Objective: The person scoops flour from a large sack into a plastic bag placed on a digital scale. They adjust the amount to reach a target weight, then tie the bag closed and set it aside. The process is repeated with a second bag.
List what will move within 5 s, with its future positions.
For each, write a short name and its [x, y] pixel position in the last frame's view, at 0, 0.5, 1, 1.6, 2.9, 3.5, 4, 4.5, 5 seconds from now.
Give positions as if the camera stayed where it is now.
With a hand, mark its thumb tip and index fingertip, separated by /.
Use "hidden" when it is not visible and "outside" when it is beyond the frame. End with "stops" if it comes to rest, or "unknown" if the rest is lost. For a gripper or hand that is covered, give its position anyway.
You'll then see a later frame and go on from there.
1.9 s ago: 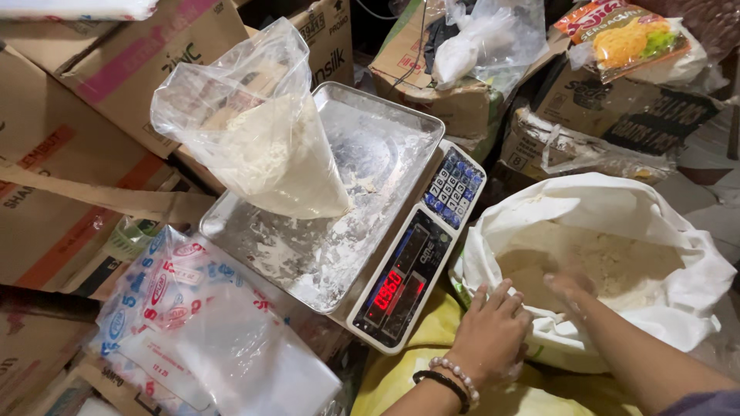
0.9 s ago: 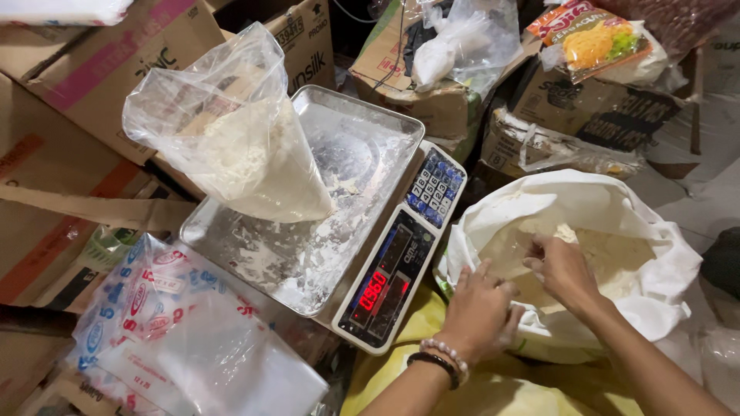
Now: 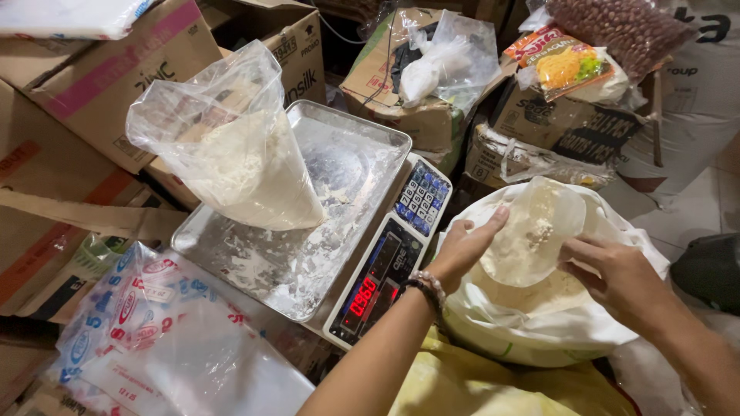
translucent plastic scoop: [532, 233] [521, 240] [518, 219] [510, 209] [453, 112] [381, 34] [288, 17] [226, 4] [206, 21]
left hand: [505, 210]/[470, 224] [516, 206]/[502, 209] [519, 203]/[526, 217] [519, 212]/[474, 211] [422, 185]/[406, 189] [280, 179]/[279, 175] [149, 147]/[143, 148] [163, 133]/[152, 129] [170, 141]/[118, 119]
right hand: [557, 266]/[563, 256] [559, 272]/[549, 255] [557, 244]/[551, 227] [518, 239]/[533, 191] [493, 125]/[473, 129] [429, 29]/[439, 31] outside outside outside

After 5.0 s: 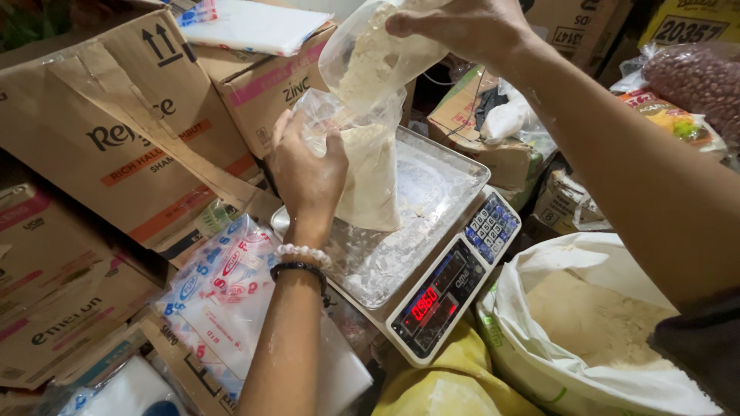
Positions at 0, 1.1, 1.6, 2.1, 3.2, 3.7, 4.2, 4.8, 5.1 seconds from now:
translucent plastic scoop: [382, 52] hidden [392, 52] [418, 39] [411, 55] [377, 79] [366, 90] [379, 96] [403, 77]
left hand: [333, 132]/[302, 110] [331, 131]/[296, 110] [319, 123]/[297, 108] [289, 135]/[279, 126] [294, 139]/[291, 133] [298, 132]/[303, 123] [322, 121]/[310, 119] [294, 129]/[293, 116] [289, 139]/[288, 135]

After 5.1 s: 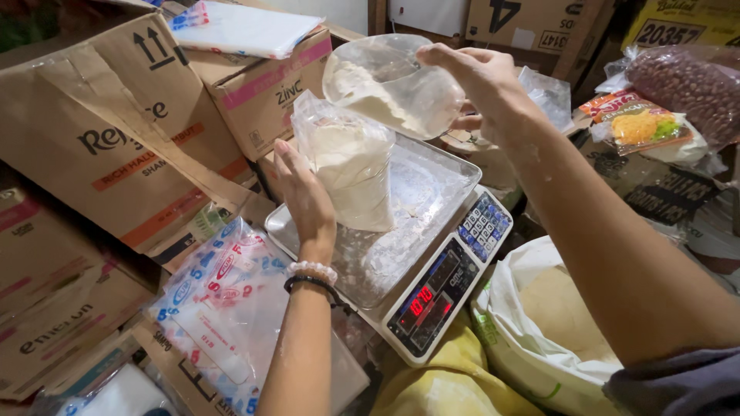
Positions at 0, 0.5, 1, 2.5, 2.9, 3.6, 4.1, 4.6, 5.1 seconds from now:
translucent plastic scoop: [393, 86] [429, 74] [450, 76] [615, 280] [611, 278] [632, 306] [634, 306] [662, 301] [657, 243]
left hand: [281, 147]/[280, 142] [285, 164]/[287, 156] [285, 172]/[283, 164] [566, 329]/[567, 302] [560, 339]/[562, 319] [550, 351]/[549, 338] [548, 352]/[546, 343] [548, 347]/[548, 340] [544, 290]/[548, 279]
right hand: [424, 54]/[439, 63] [472, 48]/[489, 57] [495, 51]/[508, 59] [640, 281]/[664, 274] [639, 283]/[671, 275] [640, 316]/[675, 287] [618, 337]/[624, 293] [631, 322]/[653, 288] [662, 242]/[719, 224]

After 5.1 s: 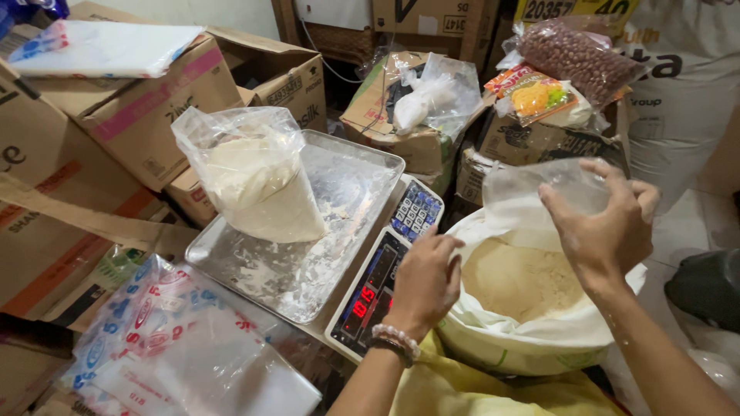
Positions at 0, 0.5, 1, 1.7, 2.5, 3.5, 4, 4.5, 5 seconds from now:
translucent plastic scoop: [543, 199] [453, 153] [341, 84] [231, 83] [217, 114] [247, 92] [250, 77] [252, 64] [250, 61]
left hand: [457, 262]/[460, 251] [387, 220]/[391, 208] [318, 199]/[321, 187] [220, 195]/[221, 184] [234, 212]/[191, 187] [213, 219]/[161, 193] [193, 213]/[149, 202] [195, 221]/[156, 199] [203, 225]/[171, 197]
right hand: [547, 196]/[586, 172] [467, 140]/[498, 122] [352, 69]/[388, 42] [229, 100]/[240, 41] [203, 134]/[217, 83] [251, 68]/[286, 49] [260, 46]/[296, 34] [265, 34]/[299, 20] [257, 45]/outside

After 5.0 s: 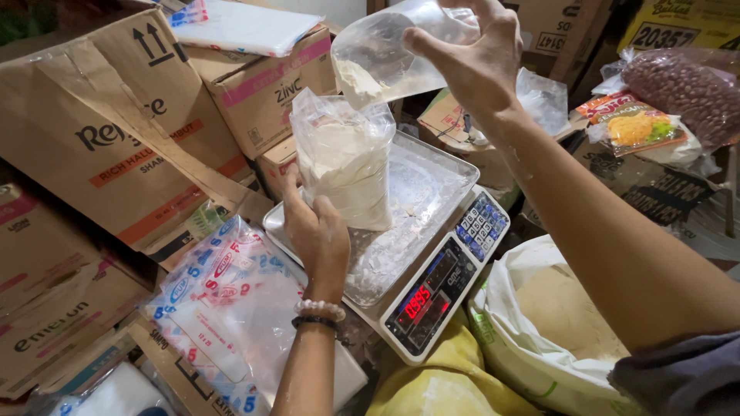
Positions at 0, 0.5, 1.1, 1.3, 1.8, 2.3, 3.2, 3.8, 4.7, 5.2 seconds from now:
translucent plastic scoop: [393, 54] [378, 64] [383, 67] [384, 67] [386, 66] [385, 66] [432, 70] [505, 105] [593, 209] [606, 265]
left hand: [315, 199]/[292, 168] [316, 200]/[299, 169] [316, 198]/[299, 167] [316, 198]/[298, 167] [315, 199]/[298, 168] [311, 193]/[294, 158] [348, 190]/[320, 147] [430, 199]/[412, 148] [558, 264]/[551, 228] [562, 300]/[556, 269]
right hand: [406, 41]/[440, 0] [390, 57]/[418, 3] [394, 58]/[424, 20] [396, 52]/[428, 15] [398, 52]/[430, 16] [398, 52]/[431, 18] [471, 56]/[497, 37] [562, 92]/[577, 80] [646, 209]/[657, 206] [647, 263]/[657, 267]

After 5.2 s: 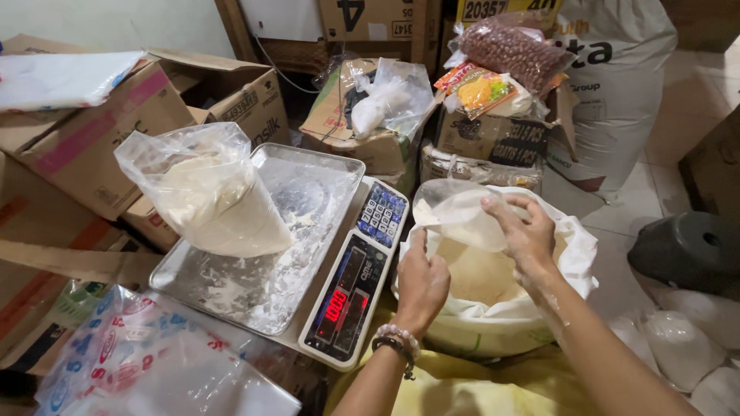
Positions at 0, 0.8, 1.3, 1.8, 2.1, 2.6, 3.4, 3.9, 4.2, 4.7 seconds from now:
translucent plastic scoop: [462, 215] [484, 270] hidden hidden hidden hidden hidden hidden hidden hidden
left hand: [433, 258]/[426, 232] [447, 278]/[436, 254] [433, 264]/[424, 239] [375, 239]/[366, 213] [335, 234]/[325, 206] [279, 234]/[266, 205] [180, 244]/[179, 223] [134, 225]/[144, 222] [120, 198]/[153, 204] [85, 154]/[128, 178]
right hand: [486, 203]/[500, 203] [486, 260]/[514, 242] [466, 235]/[481, 221] [393, 199]/[399, 184] [336, 189]/[345, 174] [268, 189]/[285, 161] [208, 184]/[231, 160] [227, 152]/[226, 165] [211, 129]/[210, 146] [188, 116]/[201, 135]

